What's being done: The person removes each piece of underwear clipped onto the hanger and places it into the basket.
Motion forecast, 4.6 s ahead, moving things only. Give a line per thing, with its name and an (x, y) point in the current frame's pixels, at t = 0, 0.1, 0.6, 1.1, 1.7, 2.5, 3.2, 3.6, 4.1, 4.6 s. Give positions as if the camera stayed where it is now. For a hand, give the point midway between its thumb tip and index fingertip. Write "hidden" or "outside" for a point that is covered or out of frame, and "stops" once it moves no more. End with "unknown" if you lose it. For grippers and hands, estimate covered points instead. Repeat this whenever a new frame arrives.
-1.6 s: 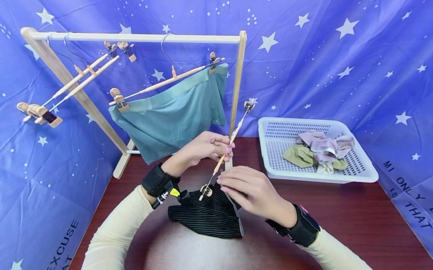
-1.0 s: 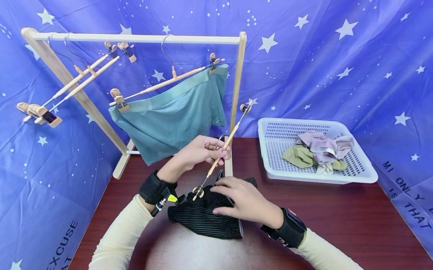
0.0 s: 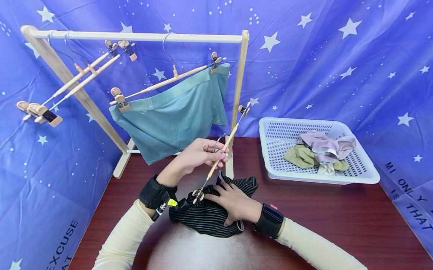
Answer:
black pinstriped underwear: (211, 213) (211, 213) (211, 212) (211, 209) (214, 208) (233, 173) (274, 132) (287, 121) (294, 130) (282, 134)
right hand: (220, 212) (220, 212) (219, 213) (221, 204) (226, 199) (254, 166) (299, 126) (312, 115) (313, 122) (299, 127)

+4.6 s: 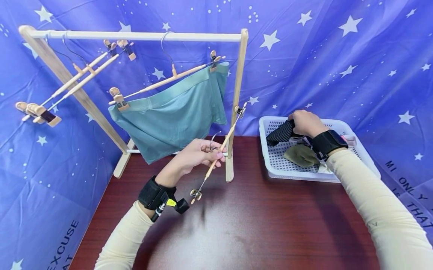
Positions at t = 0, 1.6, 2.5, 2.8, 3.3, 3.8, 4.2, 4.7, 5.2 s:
black pinstriped underwear: (282, 133) (280, 144) (279, 144) (311, 153) stops
wooden clip hanger: (221, 150) (224, 151) (225, 149) (223, 143) (220, 133) (213, 125) (208, 119) (204, 114) (190, 107)
left hand: (230, 155) (232, 157) (234, 153) (232, 149) (229, 139) (224, 128) (219, 121) (214, 116) (201, 107)
right hand: (300, 126) (297, 145) (295, 141) (292, 133) (272, 116) (247, 105) (240, 100) (238, 101) (237, 102)

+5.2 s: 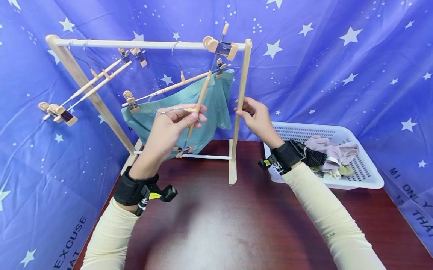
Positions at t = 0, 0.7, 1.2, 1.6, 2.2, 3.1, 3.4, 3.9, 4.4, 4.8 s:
wooden clip hanger: (197, 110) (139, 87) (110, 84) (96, 91) (104, 89) (118, 74) (118, 75) (119, 80) stops
left hand: (207, 110) (151, 87) (117, 87) (101, 91) (112, 88) (126, 73) (126, 75) (128, 79) stops

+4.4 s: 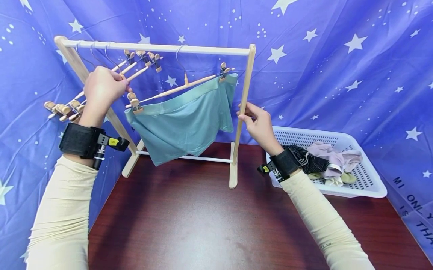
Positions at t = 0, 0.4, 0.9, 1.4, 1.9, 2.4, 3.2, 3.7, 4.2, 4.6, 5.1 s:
wooden clip hanger: (187, 86) (187, 86) (187, 86) (187, 86) (187, 86) (187, 85) (187, 85) (182, 80) (175, 87) (175, 102) (181, 123)
teal boxer briefs: (185, 121) (185, 121) (185, 121) (185, 121) (185, 121) (185, 122) (186, 123) (183, 119) (175, 126) (180, 138) (188, 156)
left hand: (132, 81) (133, 83) (118, 65) (138, 46) (183, 69) (194, 76) (196, 89) (191, 85) (183, 93) (183, 109) (187, 130)

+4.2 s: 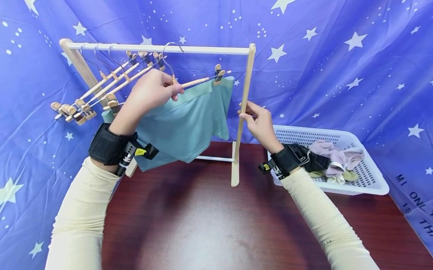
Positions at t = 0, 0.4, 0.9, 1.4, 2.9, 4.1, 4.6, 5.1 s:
wooden clip hanger: (177, 87) (177, 102) (183, 122) (192, 142) (212, 151) (212, 145) stops
teal boxer briefs: (177, 125) (182, 137) (189, 154) (197, 168) (214, 178) (213, 172) stops
left hand: (184, 92) (184, 108) (189, 128) (198, 147) (220, 153) (221, 146) stops
right hand: (245, 108) (247, 107) (251, 106) (245, 109) (245, 109) (251, 135) (253, 136) (254, 138)

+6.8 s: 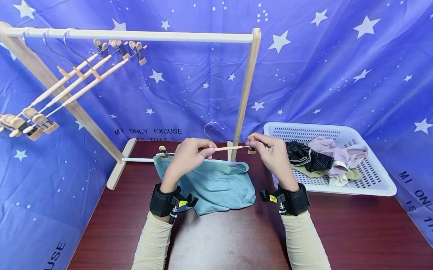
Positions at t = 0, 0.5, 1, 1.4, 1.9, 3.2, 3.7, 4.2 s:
wooden clip hanger: (212, 150) (214, 151) (217, 153) (217, 165) (222, 169) (236, 157) stops
teal boxer briefs: (212, 186) (213, 186) (215, 188) (217, 190) (221, 192) (202, 206) stops
left hand: (220, 151) (223, 152) (225, 156) (224, 168) (231, 174) (249, 152) (248, 154) (246, 155)
right hand: (254, 141) (256, 140) (260, 139) (258, 144) (259, 136) (218, 197) (217, 200) (217, 200)

